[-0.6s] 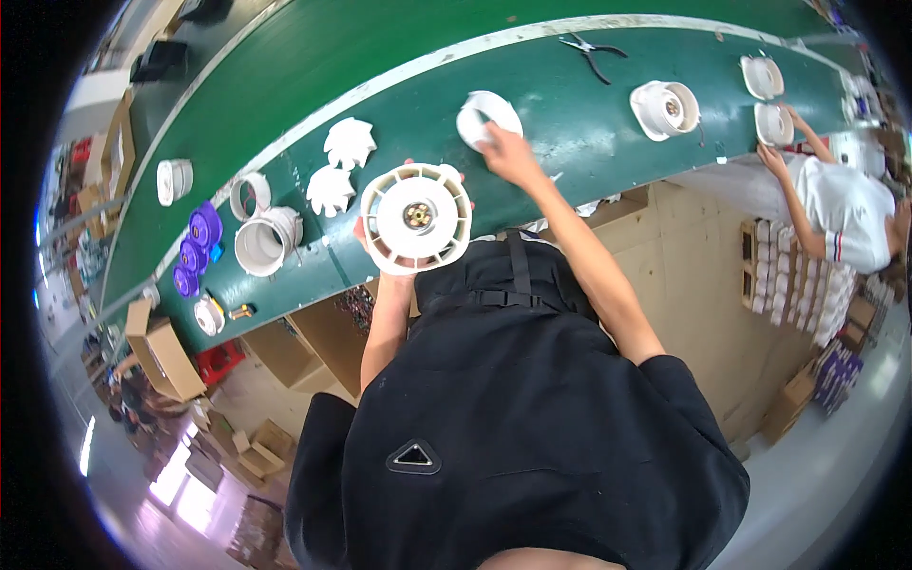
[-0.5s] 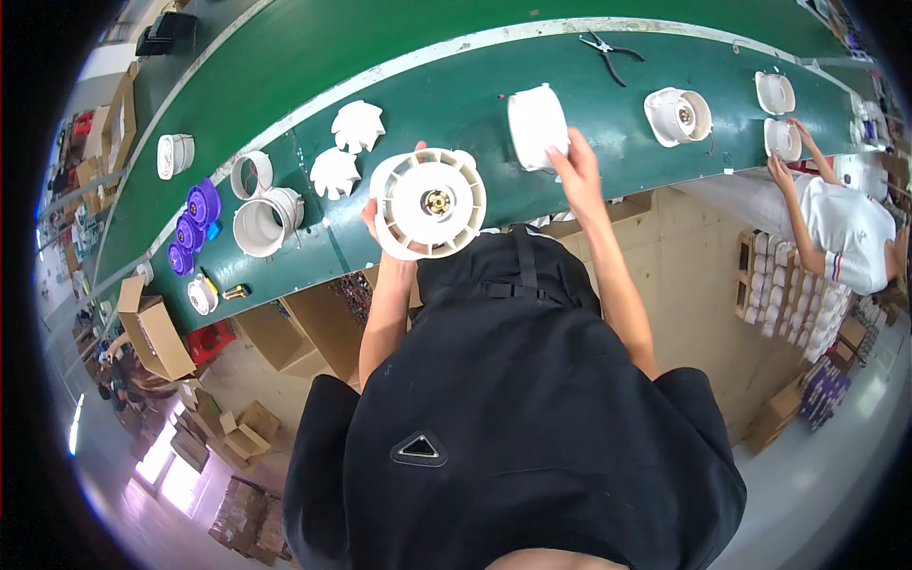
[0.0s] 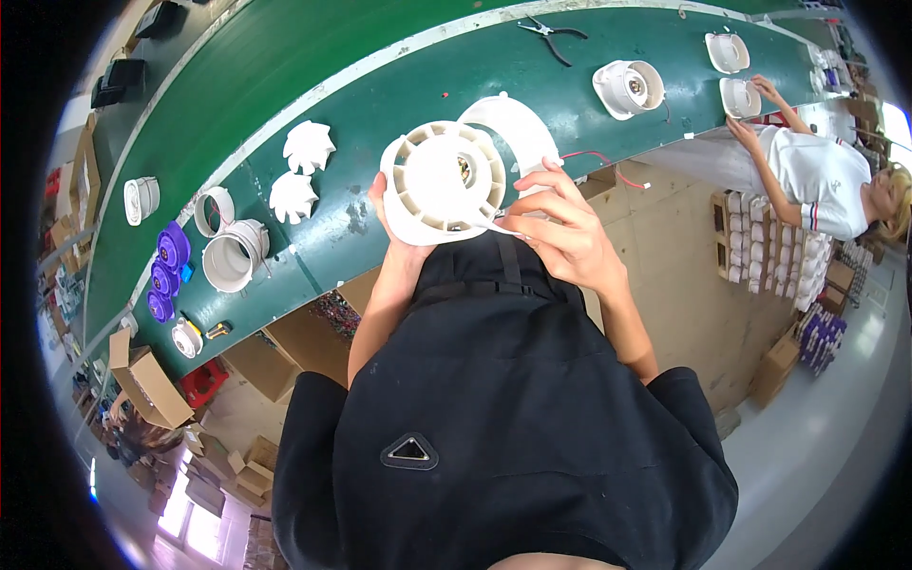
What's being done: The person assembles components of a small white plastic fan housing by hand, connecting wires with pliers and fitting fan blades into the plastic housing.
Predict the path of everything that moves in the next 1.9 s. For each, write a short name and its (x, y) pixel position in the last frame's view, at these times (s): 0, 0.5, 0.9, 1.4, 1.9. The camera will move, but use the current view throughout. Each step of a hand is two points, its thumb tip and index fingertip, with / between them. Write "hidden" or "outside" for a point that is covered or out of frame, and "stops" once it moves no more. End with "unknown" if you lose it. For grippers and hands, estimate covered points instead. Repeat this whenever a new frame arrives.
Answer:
white fan motor housing with radial vanes: (443, 182) (442, 184) (484, 198) (485, 200) (488, 221)
white plastic outer shell ring: (516, 135) (566, 232) (514, 205) (516, 204) (515, 156)
left hand: (368, 173)/(427, 136) (371, 178)/(424, 147) (420, 170)/(481, 153) (441, 169)/(501, 161) (456, 171)/(530, 170)
right hand: (521, 235)/(503, 227) (602, 176)/(584, 167) (468, 102)/(468, 93) (461, 88)/(447, 78) (642, 19)/outside

